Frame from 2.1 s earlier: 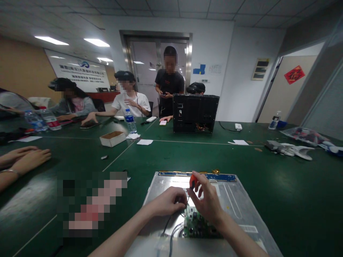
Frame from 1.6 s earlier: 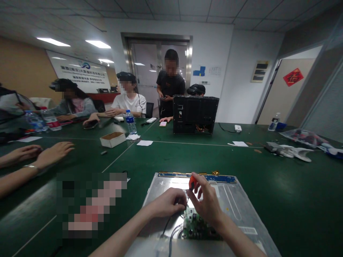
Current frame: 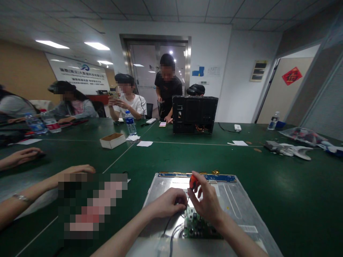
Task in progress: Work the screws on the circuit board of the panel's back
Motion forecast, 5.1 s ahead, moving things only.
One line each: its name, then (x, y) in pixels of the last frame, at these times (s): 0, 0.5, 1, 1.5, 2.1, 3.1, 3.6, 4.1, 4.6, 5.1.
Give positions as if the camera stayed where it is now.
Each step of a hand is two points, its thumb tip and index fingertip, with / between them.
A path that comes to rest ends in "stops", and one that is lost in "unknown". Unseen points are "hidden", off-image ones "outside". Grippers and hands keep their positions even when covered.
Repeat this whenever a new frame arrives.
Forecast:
right hand: (192, 189)/(192, 173) (191, 188)/(190, 171) (191, 190)/(193, 173) (192, 190)/(194, 170) (192, 188)/(193, 170) (191, 188)/(192, 173) (193, 188)/(193, 174) (179, 179)/(188, 177) (187, 186)/(191, 183) (184, 187)/(190, 184)

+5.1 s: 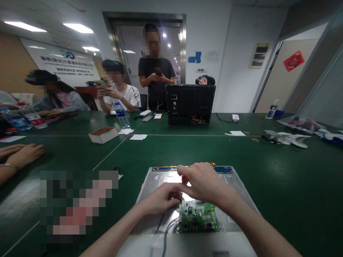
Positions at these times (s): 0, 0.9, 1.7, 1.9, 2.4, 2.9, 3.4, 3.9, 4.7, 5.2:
right hand: (176, 184)/(183, 181) (180, 186)/(181, 180) (179, 185)/(181, 178) (182, 183)/(181, 178) (180, 185)/(181, 180) (180, 183)/(182, 180) (183, 186)/(183, 180) (179, 187)/(182, 181) (180, 184)/(180, 178) (180, 182)/(182, 181)

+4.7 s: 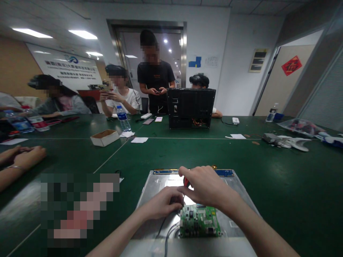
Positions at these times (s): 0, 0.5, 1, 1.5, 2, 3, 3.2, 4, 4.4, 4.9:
orange-handled screwdriver: (186, 183) (186, 184) (186, 184) (185, 183) (184, 183) (188, 180) (190, 177) (194, 173) stops
left hand: (178, 208)/(182, 208) (179, 208)/(182, 206) (179, 207)/(183, 205) (180, 208)/(181, 207) (180, 207)/(181, 206) (179, 210)/(181, 207) (177, 205)/(180, 202) (172, 194)/(172, 196) (173, 198)/(173, 201) (174, 199)/(175, 201)
right hand: (181, 188)/(182, 181) (181, 186)/(184, 185) (179, 187)/(183, 183) (181, 186)/(180, 179) (185, 185)/(181, 179) (185, 180)/(184, 175) (188, 178)/(187, 173) (191, 174)/(191, 169) stops

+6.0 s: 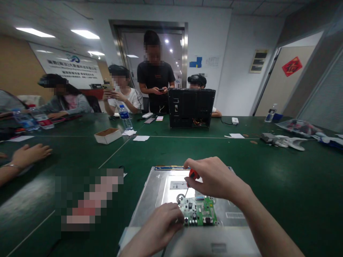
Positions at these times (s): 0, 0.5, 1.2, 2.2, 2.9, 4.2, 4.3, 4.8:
orange-handled screwdriver: (192, 177) (194, 176) (198, 175) (196, 181) (192, 191) (184, 202) (183, 201) (183, 204)

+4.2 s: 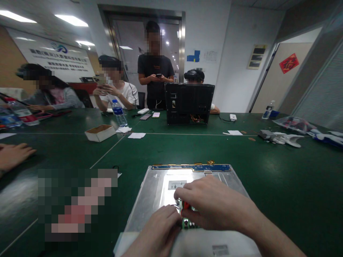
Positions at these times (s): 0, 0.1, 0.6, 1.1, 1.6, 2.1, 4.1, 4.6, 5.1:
right hand: (185, 210)/(184, 207) (184, 207)/(184, 205) (188, 212)/(184, 208) (190, 214)/(185, 208) (186, 211)/(184, 204) (186, 211)/(184, 205) (189, 214)/(185, 210) (191, 218)/(186, 213) (187, 218)/(185, 210)

